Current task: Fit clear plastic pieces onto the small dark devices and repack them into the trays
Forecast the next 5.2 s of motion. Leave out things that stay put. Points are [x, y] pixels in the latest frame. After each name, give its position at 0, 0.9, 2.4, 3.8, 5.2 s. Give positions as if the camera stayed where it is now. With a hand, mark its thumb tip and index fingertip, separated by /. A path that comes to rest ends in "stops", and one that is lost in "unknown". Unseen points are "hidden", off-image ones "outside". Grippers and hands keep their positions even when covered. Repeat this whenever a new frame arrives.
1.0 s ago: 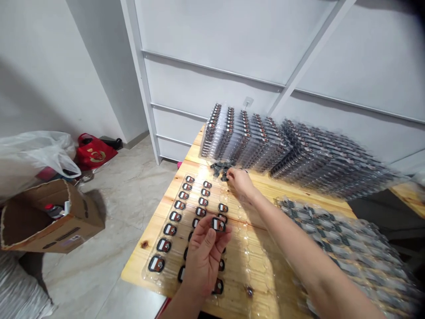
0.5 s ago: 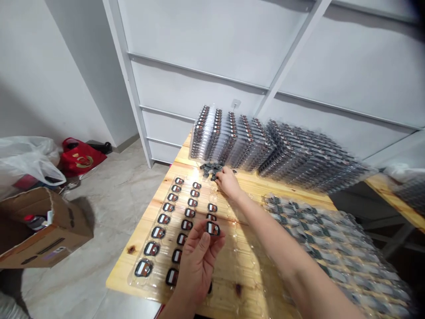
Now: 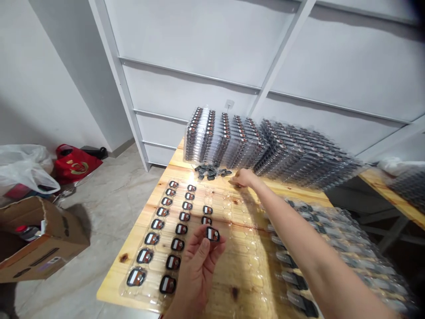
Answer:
small dark device with white label: [212, 234] [222, 239] [229, 274] [337, 240] hidden
dark translucent plastic cover: [235, 185] [231, 236] [231, 270] [338, 238] hidden
left hand: [209, 239]/[206, 227] [220, 245]/[218, 233] [232, 283]/[227, 258] [375, 286]/[373, 272] outside
right hand: [234, 180]/[239, 181] [235, 242]/[227, 232] [238, 280]/[226, 265] [338, 244]/[332, 236] [230, 220]/[226, 212]

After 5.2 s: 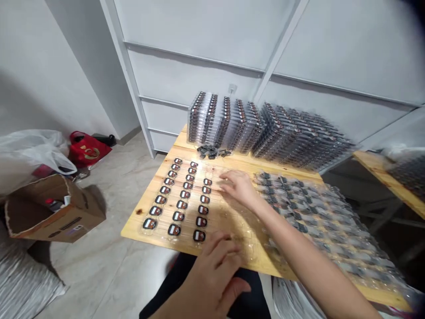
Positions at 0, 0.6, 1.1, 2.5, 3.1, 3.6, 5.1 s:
small dark device with white label: [208, 182] [208, 182] [207, 181] [199, 190] [198, 192] [206, 192] [216, 204]
dark translucent plastic cover: hidden hidden hidden hidden [229, 159] [246, 167] [216, 204]
left hand: [246, 284]/[250, 266] [205, 265]/[210, 247] [196, 250]/[203, 238] [193, 190]/[194, 184] [192, 190]/[191, 185] [202, 189]/[200, 186] [211, 206]/[212, 198]
right hand: [225, 185]/[222, 179] [209, 183]/[207, 180] [209, 183]/[206, 180] [202, 187]/[192, 175] [229, 160]/[233, 162] [248, 165]/[246, 164] [224, 208]/[217, 205]

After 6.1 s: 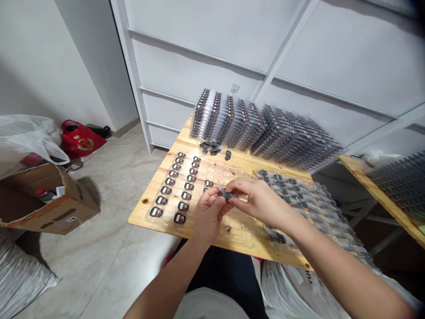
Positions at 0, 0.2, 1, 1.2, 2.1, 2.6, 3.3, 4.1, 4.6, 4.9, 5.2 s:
small dark device with white label: [225, 195] [226, 195] [228, 197] [228, 198] [228, 195] [229, 189] stops
dark translucent plastic cover: [227, 194] [228, 194] [229, 196] [230, 197] [229, 194] [230, 188] stops
left hand: [225, 196]/[222, 190] [228, 198]/[223, 189] [230, 200]/[223, 192] [229, 203]/[223, 193] [229, 198]/[224, 189] [231, 191]/[224, 183] [231, 188]/[223, 180] [232, 188]/[225, 180] [232, 189]/[225, 180] [230, 190]/[226, 182] [228, 190]/[225, 182]
right hand: [233, 198]/[227, 195] [233, 197]/[227, 194] [238, 199]/[230, 196] [237, 200]/[230, 197] [235, 197]/[229, 194] [236, 193]/[230, 187] [236, 191]/[228, 184] [237, 190]/[231, 183] [237, 193]/[231, 185] stops

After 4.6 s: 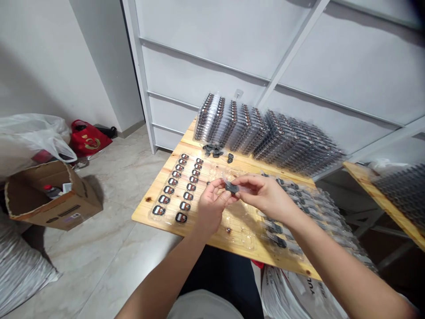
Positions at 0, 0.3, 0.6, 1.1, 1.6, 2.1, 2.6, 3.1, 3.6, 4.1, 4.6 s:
small dark device with white label: [231, 188] [230, 189] [229, 189] [228, 188] [229, 189] [230, 191] [228, 189] [228, 191] [241, 200] [331, 215] [323, 221]
dark translucent plastic cover: [232, 187] [231, 188] [231, 188] [230, 187] [230, 188] [230, 190] [228, 188] [228, 190] [242, 199] [331, 214] [323, 220]
left hand: [233, 190]/[227, 181] [231, 191]/[227, 183] [229, 190]/[226, 183] [229, 190]/[225, 183] [229, 191]/[225, 184] [230, 192]/[226, 185] [230, 192]/[225, 185] [230, 194]/[225, 187] [249, 204]/[240, 195] [312, 233]/[309, 226] [333, 248]/[330, 232]
right hand: [237, 193]/[232, 186] [236, 195]/[231, 186] [235, 195]/[232, 187] [234, 194]/[231, 187] [234, 195]/[232, 187] [235, 196]/[232, 191] [233, 194]/[232, 191] [234, 195]/[231, 192] [247, 206]/[247, 202] [334, 219]/[331, 215] [320, 221]/[318, 219]

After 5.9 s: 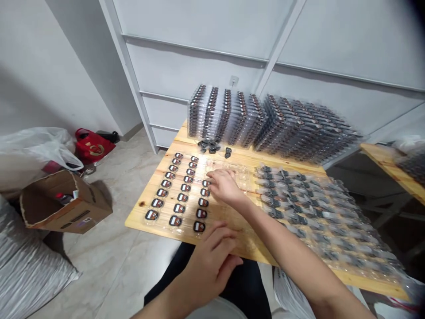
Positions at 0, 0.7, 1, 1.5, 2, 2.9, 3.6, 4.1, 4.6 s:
small dark device with white label: [207, 183] [206, 183] [206, 181] [201, 186] [201, 185] [213, 195] [214, 204] [214, 202] [221, 200]
dark translucent plastic cover: [227, 155] [227, 155] [227, 155] [227, 155] [227, 154] [219, 187] [216, 201] [216, 201] [222, 198]
left hand: [238, 258]/[245, 247] [195, 231]/[202, 226] [192, 203]/[194, 194] [198, 186]/[198, 180] [197, 183]/[197, 179] [207, 195]/[210, 187] [211, 206]/[214, 197] [210, 205]/[210, 195] [216, 203]/[215, 193]
right hand: [212, 185]/[207, 178] [208, 184]/[203, 180] [206, 183]/[202, 172] [211, 176]/[203, 170] [230, 156]/[226, 155] [217, 192]/[220, 187] [218, 210]/[218, 204] [218, 209]/[216, 202] [222, 207]/[221, 199]

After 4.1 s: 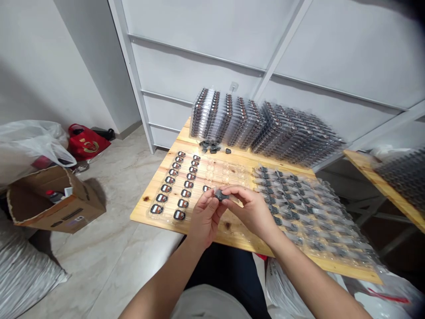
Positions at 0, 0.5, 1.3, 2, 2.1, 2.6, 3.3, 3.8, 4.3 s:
small dark device with white label: [220, 196] [225, 194] [227, 188] stops
dark translucent plastic cover: [221, 195] [226, 193] [228, 187] stops
left hand: [218, 197]/[217, 189] [224, 195]/[222, 186] [228, 192]/[225, 181] stops
right hand: [224, 201]/[222, 195] [229, 198]/[228, 192] [232, 194]/[231, 187] stops

